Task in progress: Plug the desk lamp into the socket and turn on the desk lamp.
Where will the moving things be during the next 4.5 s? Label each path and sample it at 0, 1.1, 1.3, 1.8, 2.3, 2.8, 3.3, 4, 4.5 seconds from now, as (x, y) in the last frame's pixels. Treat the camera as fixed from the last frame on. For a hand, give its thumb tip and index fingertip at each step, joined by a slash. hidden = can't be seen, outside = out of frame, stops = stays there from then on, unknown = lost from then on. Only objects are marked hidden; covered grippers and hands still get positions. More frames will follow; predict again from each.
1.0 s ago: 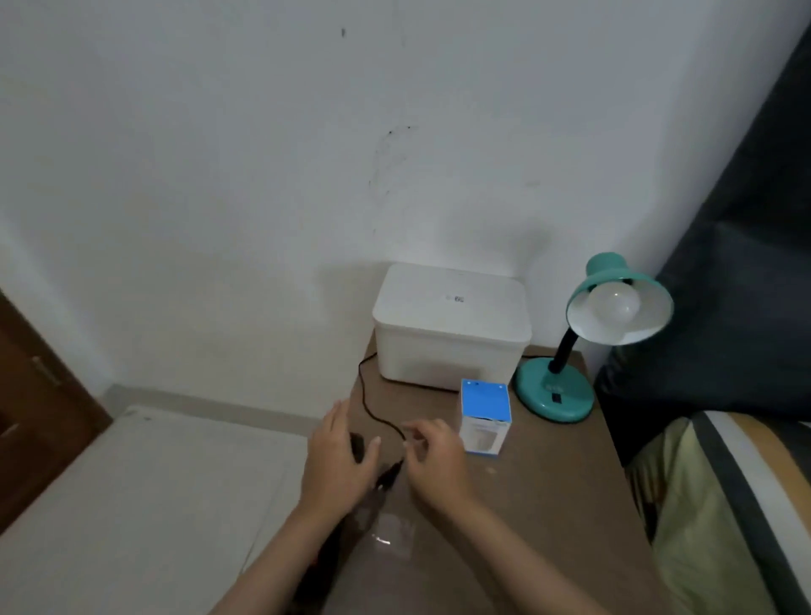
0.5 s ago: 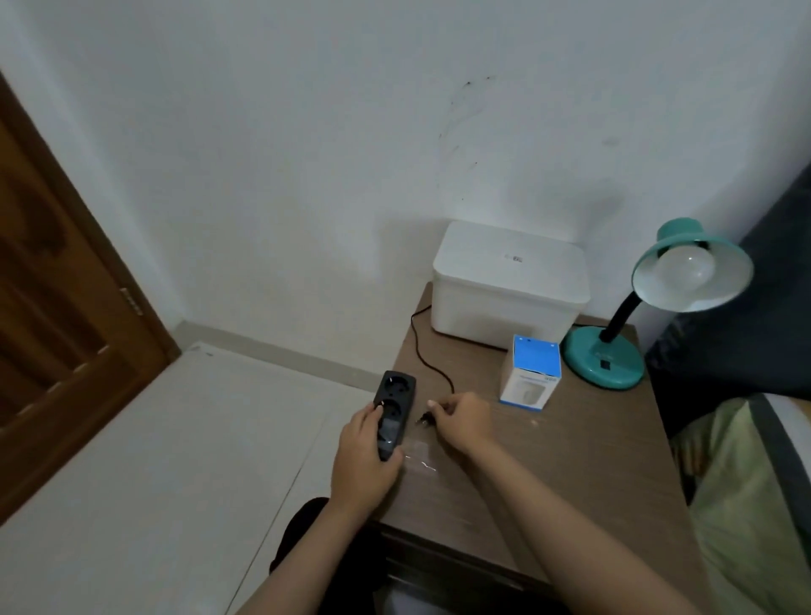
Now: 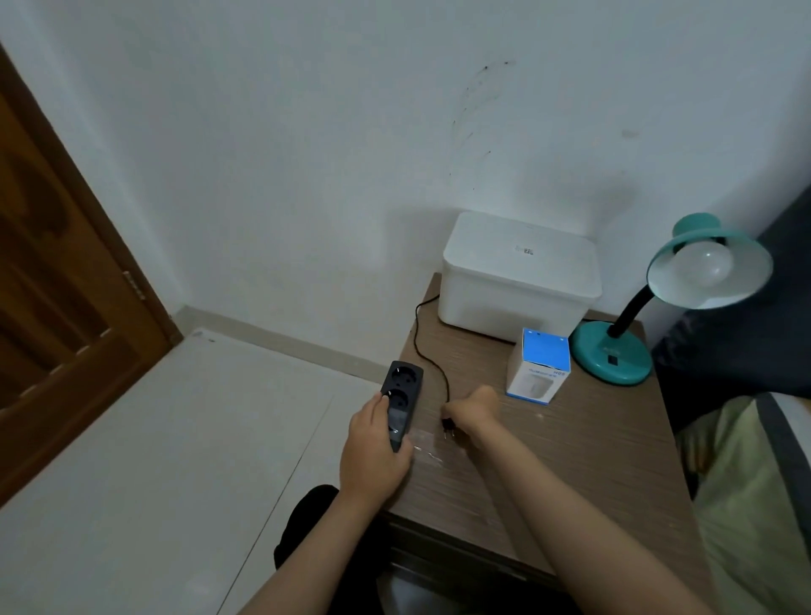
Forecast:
black lamp plug with cord: (449, 424) (407, 375) stops
left hand: (410, 435)/(384, 393) (410, 439)/(385, 397) (410, 438)/(385, 398) (409, 437)/(386, 397) (555, 458)/(552, 422) (607, 391)/(596, 356) (602, 387)/(591, 354) stops
right hand: (438, 413)/(454, 408) (406, 375)/(412, 371) (401, 377)/(406, 371) (416, 380)/(415, 362) (593, 457)/(590, 447) (620, 373)/(628, 357) (619, 376)/(617, 362) stops

